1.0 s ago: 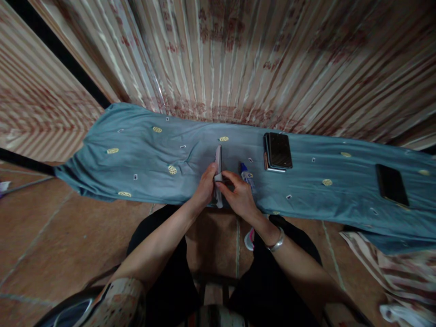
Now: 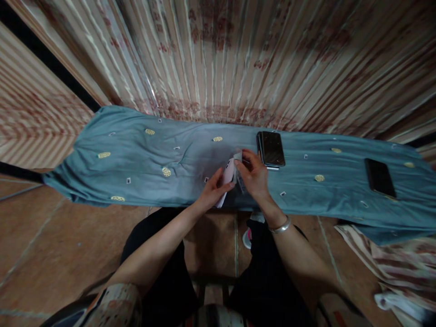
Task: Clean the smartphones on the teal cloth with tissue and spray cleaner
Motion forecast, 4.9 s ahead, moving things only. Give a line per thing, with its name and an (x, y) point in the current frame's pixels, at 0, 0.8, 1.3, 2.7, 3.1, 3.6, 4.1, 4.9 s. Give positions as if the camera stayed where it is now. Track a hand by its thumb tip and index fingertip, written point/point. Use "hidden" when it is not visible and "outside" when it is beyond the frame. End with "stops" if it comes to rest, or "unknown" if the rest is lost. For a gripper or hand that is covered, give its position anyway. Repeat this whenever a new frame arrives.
white smartphone: (223, 175) (223, 180) (221, 178) (204, 163) (212, 166) (216, 174) (220, 186) (219, 183)
crumpled white tissue: (238, 158) (238, 162) (234, 163) (218, 177) (206, 183) (208, 178) (220, 163) (228, 160)
right hand: (234, 160)/(235, 153) (237, 160)/(231, 158) (234, 162)/(230, 157) (224, 181)/(213, 171) (215, 188)/(199, 176) (217, 183)/(203, 175) (226, 169)/(214, 161) (232, 165)/(223, 158)

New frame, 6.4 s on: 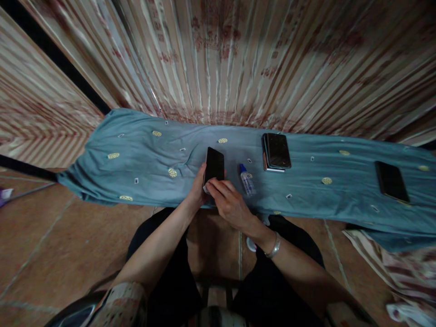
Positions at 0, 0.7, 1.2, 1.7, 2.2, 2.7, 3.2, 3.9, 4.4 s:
white smartphone: (215, 169) (209, 167) (211, 167) (222, 174) (228, 170) (234, 173) (236, 182) (229, 172) (239, 166)
crumpled white tissue: (206, 188) (210, 189) (220, 182) (231, 170) (251, 176) (250, 173) (235, 159) (241, 171) (235, 166)
left hand: (206, 165)/(219, 163) (200, 160)/(214, 159) (201, 161)/(217, 157) (214, 165)/(224, 166) (222, 160)/(228, 162) (227, 163)/(238, 163) (236, 168)/(245, 169) (224, 159)/(231, 164) unknown
right hand: (215, 195)/(201, 185) (218, 196)/(205, 186) (227, 187)/(214, 179) (238, 175)/(226, 166) (254, 165)/(252, 164) (251, 165)/(248, 156) (241, 167)/(230, 157) (237, 157)/(233, 150) (232, 163)/(227, 157)

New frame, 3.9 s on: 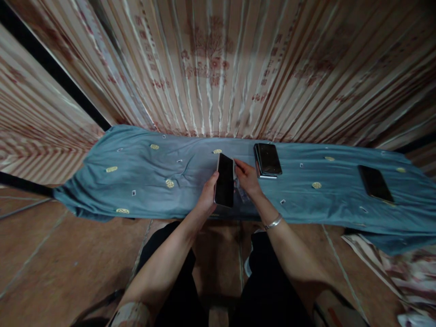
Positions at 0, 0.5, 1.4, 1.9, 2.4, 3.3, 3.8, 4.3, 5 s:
white smartphone: (225, 181) (234, 175) (250, 165) (273, 158) stops
crumpled white tissue: (236, 180) (230, 175) (262, 180) (279, 182) (278, 179) hidden hidden (271, 176) hidden
right hand: (232, 166)/(228, 160) (227, 172)/(222, 167) unknown

